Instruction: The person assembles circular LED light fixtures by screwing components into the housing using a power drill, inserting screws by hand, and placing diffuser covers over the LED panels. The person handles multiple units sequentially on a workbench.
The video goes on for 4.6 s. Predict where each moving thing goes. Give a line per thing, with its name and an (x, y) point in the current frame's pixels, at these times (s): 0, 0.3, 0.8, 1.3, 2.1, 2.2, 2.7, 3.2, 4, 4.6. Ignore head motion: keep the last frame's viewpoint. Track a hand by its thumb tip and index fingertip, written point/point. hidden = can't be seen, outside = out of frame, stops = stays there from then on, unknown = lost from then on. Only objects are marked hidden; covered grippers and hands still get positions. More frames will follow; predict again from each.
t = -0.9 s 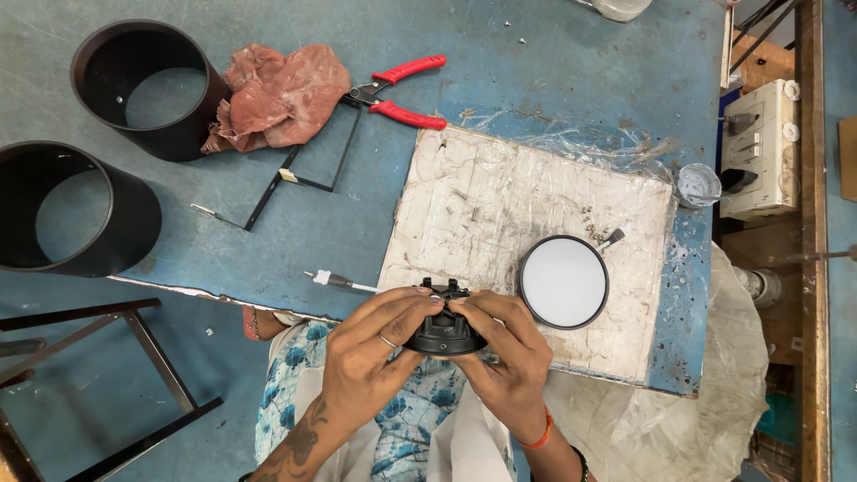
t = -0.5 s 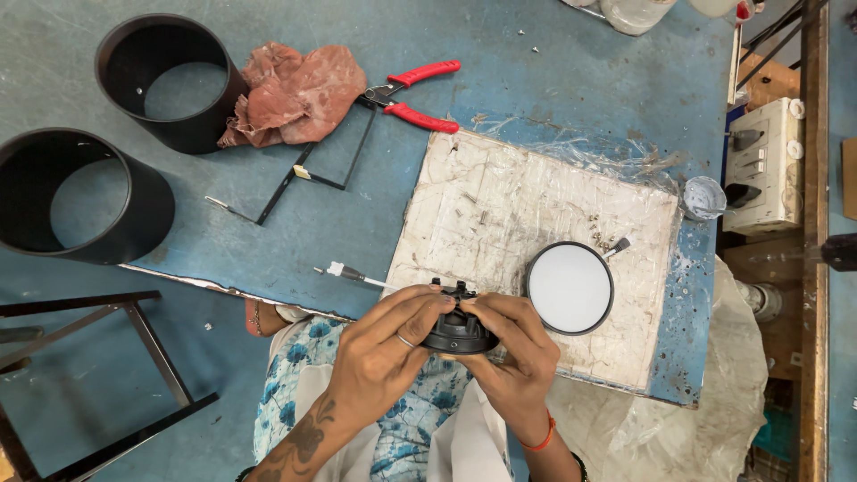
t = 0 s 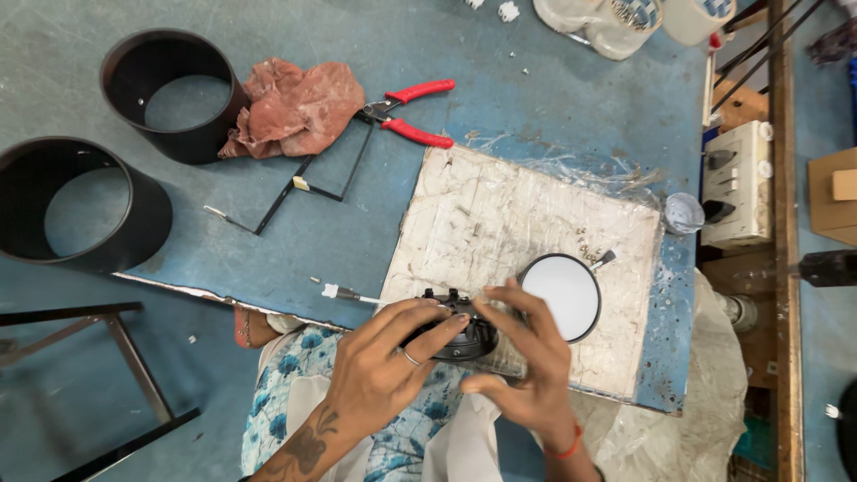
black round light housing with wire: (458, 331) (464, 325) (461, 328) (458, 324) (440, 341) (440, 341) (446, 332) (452, 319) (457, 323) (421, 319)
white diffuser disc with black rim: (561, 297) (561, 297) (561, 297) (553, 299) (646, 152) (627, 150) (537, 183) stops
left hand: (429, 355)/(455, 314) (434, 349)/(462, 310) (428, 354)/(450, 313) (425, 350)/(443, 308) (404, 370)/(433, 344) (405, 370)/(432, 344) (420, 351)/(434, 330) (442, 322)/(442, 298) (425, 351)/(443, 311) (406, 341)/(410, 308)
right hand: (459, 372)/(482, 301) (519, 244)/(509, 225) (594, 231)/(591, 222) (528, 352)/(539, 248) (588, 196)/(658, 111) (575, 195)/(636, 110) (515, 203)/(532, 144) (510, 41)/(507, 31) (573, 243)/(574, 227) (730, 299)/(763, 287)

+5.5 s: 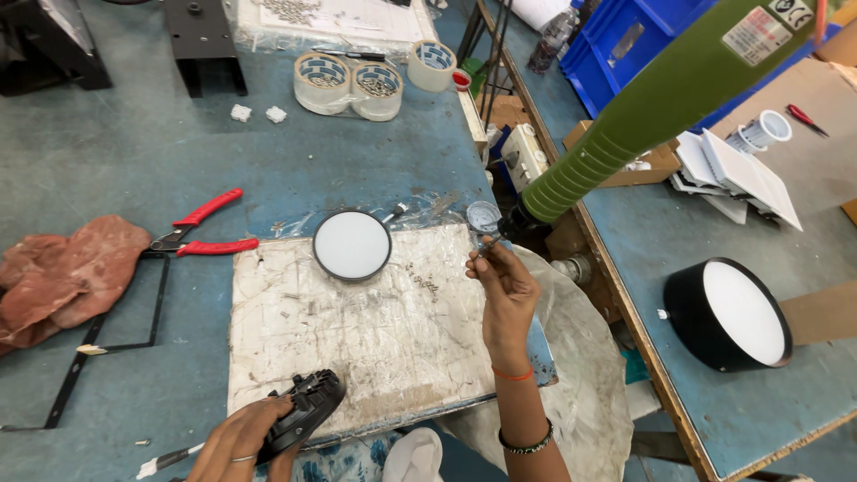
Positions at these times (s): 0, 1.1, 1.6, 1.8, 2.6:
black round light housing with wire: (300, 412) (313, 404) (314, 403) (315, 403) (318, 397)
green electric screwdriver: (656, 104) (655, 95) (666, 77) (661, 82) (693, 95)
left hand: (297, 434)/(281, 404) (306, 430)/(297, 393) (307, 429)/(298, 393) (305, 431)/(299, 391) (311, 417)/(303, 382)
right hand: (481, 263)/(486, 240) (469, 259)/(476, 235) (467, 258)/(478, 233) (465, 259)/(477, 235) (540, 246)/(539, 223)

